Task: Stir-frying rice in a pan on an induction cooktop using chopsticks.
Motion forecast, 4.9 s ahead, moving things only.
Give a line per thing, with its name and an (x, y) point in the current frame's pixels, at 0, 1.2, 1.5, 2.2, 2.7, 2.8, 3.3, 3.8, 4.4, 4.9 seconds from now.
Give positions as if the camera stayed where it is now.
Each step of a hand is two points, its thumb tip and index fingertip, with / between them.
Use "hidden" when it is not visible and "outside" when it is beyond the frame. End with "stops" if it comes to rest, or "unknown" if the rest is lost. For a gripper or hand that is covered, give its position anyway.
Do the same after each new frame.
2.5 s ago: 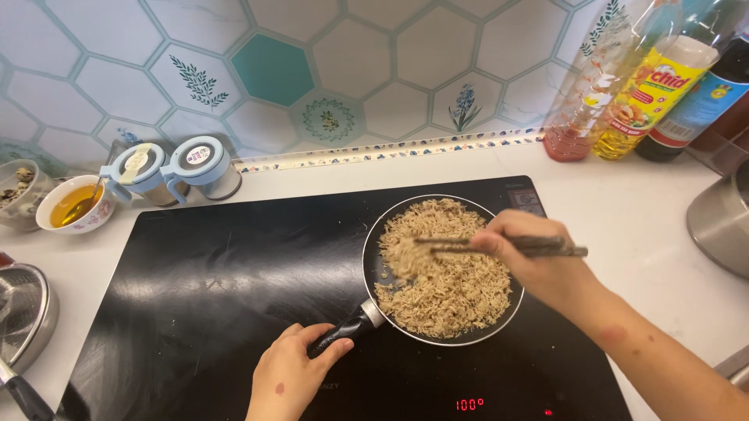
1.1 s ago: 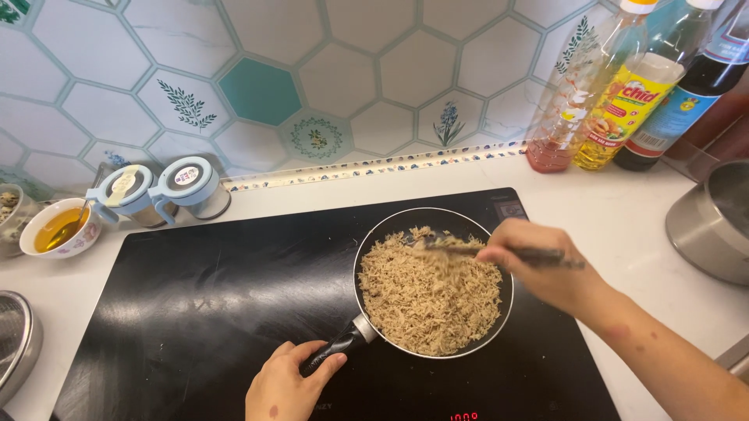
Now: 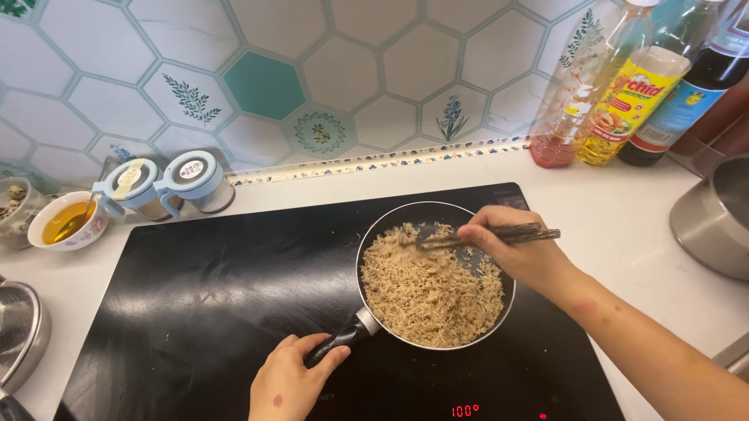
dark wooden chopsticks: (489, 241) (530, 236) (536, 279) (485, 230) (499, 214) (486, 230) (527, 251) (458, 260) (331, 283) (336, 268)
dark wooden chopsticks: (481, 235) (518, 229) (515, 273) (474, 223) (488, 208) (477, 225) (509, 244) (474, 255) (564, 272) (581, 259)
left hand: (346, 351)/(325, 343) (345, 351)/(325, 341) (344, 350)/(326, 341) (344, 351)/(323, 341) (345, 352)/(325, 343) (345, 352)/(327, 343) (355, 349)/(326, 321) (450, 277)/(438, 275) (346, 254)/(354, 296) (347, 244)/(352, 288)
right hand: (464, 233)/(467, 237) (506, 227)/(513, 232) (510, 272)/(511, 278) (460, 214)/(466, 227) (475, 210)/(479, 211) (467, 229)/(473, 231) (494, 239)/(500, 244) (432, 274)/(448, 250) (553, 243)/(542, 271) (565, 224)/(561, 263)

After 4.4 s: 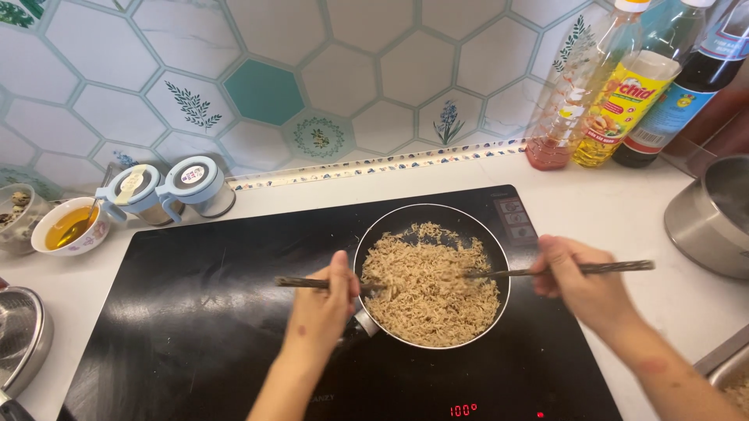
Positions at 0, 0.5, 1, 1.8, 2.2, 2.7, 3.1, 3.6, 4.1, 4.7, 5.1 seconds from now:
dark wooden chopsticks: (330, 284) (335, 269) (348, 267) (347, 253) (359, 260) (355, 259) (341, 245) (345, 247) (359, 247) (365, 267) (339, 263)
dark wooden chopsticks: (559, 270) (576, 257) (563, 255) (541, 238) (528, 248) (544, 247) (574, 228) (558, 232) (531, 231) (530, 269) (582, 263)
left hand: (344, 256)/(353, 297) (346, 246)/(351, 289) (358, 242)/(362, 280) (357, 225)/(374, 268) (364, 234)/(378, 274) (362, 233)/(374, 267) (344, 214)/(358, 255) (355, 216)/(369, 256) (368, 219)/(378, 254) (374, 239)/(383, 281) (348, 235)/(359, 274)
right hand: (548, 243)/(538, 270) (559, 224)/(557, 262) (545, 218)/(551, 260) (545, 199)/(532, 236) (526, 213)/(518, 249) (541, 216)/(529, 248) (570, 195)/(557, 226) (550, 204)/(535, 228) (524, 209)/(513, 228) (521, 248)/(511, 266) (559, 234)/(551, 262)

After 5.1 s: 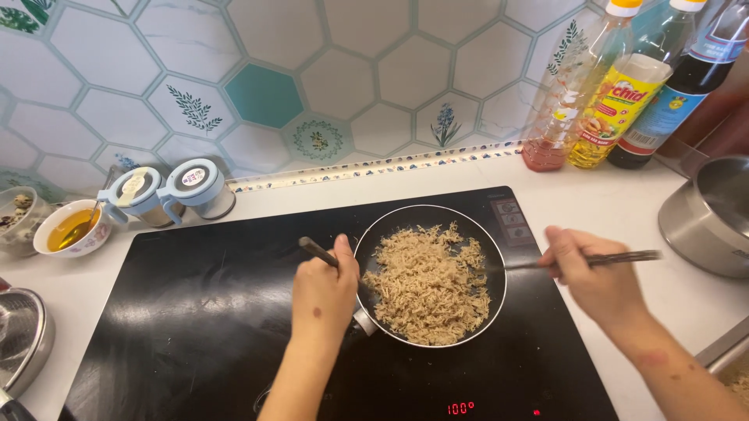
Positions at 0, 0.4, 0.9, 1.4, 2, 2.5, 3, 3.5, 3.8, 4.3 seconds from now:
dark wooden chopsticks: (335, 263) (334, 258) (334, 260) (339, 261) (347, 267) (330, 259) (321, 255) (332, 255) (365, 266) (363, 263)
dark wooden chopsticks: (573, 262) (563, 253) (566, 245) (564, 248) (557, 250) (561, 242) (572, 233) (557, 239) (517, 264) (503, 257)
left hand: (343, 236)/(354, 274) (341, 227)/(361, 272) (342, 229)/(361, 276) (348, 232)/(365, 278) (353, 239)/(364, 280) (337, 232)/(352, 272) (326, 224)/(344, 266) (339, 226)/(359, 268) (371, 238)/(384, 273) (373, 234)/(384, 269)
right hand: (551, 234)/(544, 261) (559, 221)/(545, 250) (560, 211)/(548, 243) (559, 212)/(548, 247) (537, 220)/(540, 256) (552, 204)/(548, 242) (568, 196)/(557, 232) (555, 206)/(540, 236) (504, 242)/(495, 263) (492, 239)/(484, 256)

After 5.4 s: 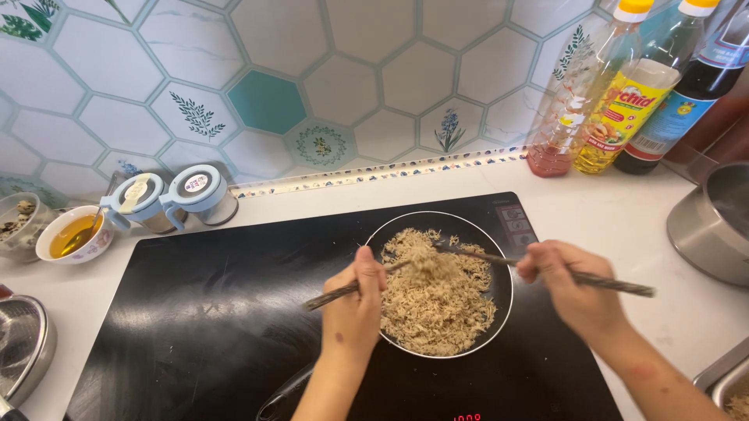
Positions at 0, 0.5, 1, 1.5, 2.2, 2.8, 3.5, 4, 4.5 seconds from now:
dark wooden chopsticks: (357, 285) (364, 281) (375, 276) (370, 269) (344, 270) (344, 264) (361, 286) (342, 278) (374, 272)
dark wooden chopsticks: (544, 269) (541, 271) (510, 274) (500, 265) (571, 248) (590, 255) (525, 281) (554, 258) (533, 260)
left hand: (371, 255)/(386, 292) (378, 250)/(391, 289) (388, 248)/(396, 283) (378, 243)/(388, 275) (354, 239)/(371, 277) (358, 238)/(367, 274) (367, 259)/(381, 305) (348, 251)/(364, 286) (378, 241)/(391, 283)
right hand: (536, 251)/(522, 268) (528, 248)/(514, 268) (497, 255)/(491, 274) (488, 249)/(482, 265) (564, 214)/(550, 242) (569, 221)/(563, 259) (516, 248)/(514, 280) (545, 227)/(537, 257) (537, 237)/(521, 238)

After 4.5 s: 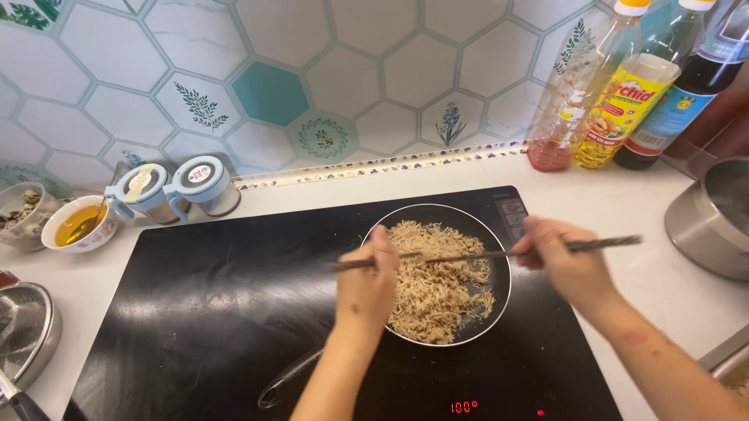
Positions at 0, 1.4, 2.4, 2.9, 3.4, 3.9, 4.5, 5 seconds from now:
dark wooden chopsticks: (374, 261) (347, 319) (354, 274) (360, 273) (372, 280) (377, 273) (351, 280) (358, 275)
dark wooden chopsticks: (534, 250) (523, 287) (495, 232) (484, 239) (523, 262) (514, 254) (558, 250) (552, 250)
left hand: (379, 230)/(392, 272) (364, 279)/(374, 312) (369, 243)/(366, 276) (372, 242)/(372, 279) (385, 248)/(393, 282) (394, 240)/(393, 273) (368, 243)/(377, 286) (373, 240)/(386, 287)
right hand: (538, 227)/(522, 229) (507, 274)/(507, 294) (483, 219)/(481, 232) (467, 234)/(469, 245) (508, 246)/(502, 262) (499, 238)/(493, 253) (548, 226)/(537, 243) (543, 226)/(530, 247)

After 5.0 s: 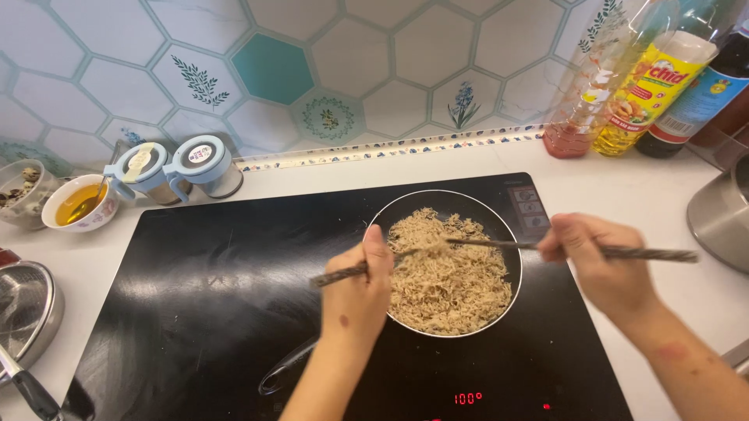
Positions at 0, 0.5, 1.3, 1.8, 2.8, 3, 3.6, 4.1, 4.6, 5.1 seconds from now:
dark wooden chopsticks: (365, 268) (367, 268) (371, 271) (379, 272) (338, 254) (377, 259) (374, 266) (379, 263) (371, 272) (363, 263)
dark wooden chopsticks: (570, 248) (578, 250) (563, 259) (546, 266) (593, 231) (542, 245) (556, 248) (541, 255) (546, 263) (544, 249)
left hand: (382, 232)/(393, 281) (384, 234)/(395, 283) (383, 245)/(391, 290) (387, 241)/(392, 285) (348, 223)/(359, 267) (383, 232)/(397, 276) (387, 234)/(401, 278) (387, 237)/(401, 276) (382, 241)/(390, 281) (374, 231)/(384, 273)
right hand: (561, 222)/(546, 243) (566, 218)/(552, 245) (549, 225)/(547, 260) (537, 230)/(535, 264) (583, 194)/(574, 229) (535, 216)/(524, 248) (554, 216)/(537, 246) (534, 229)/(519, 249) (537, 237)/(523, 262) (536, 223)/(524, 246)

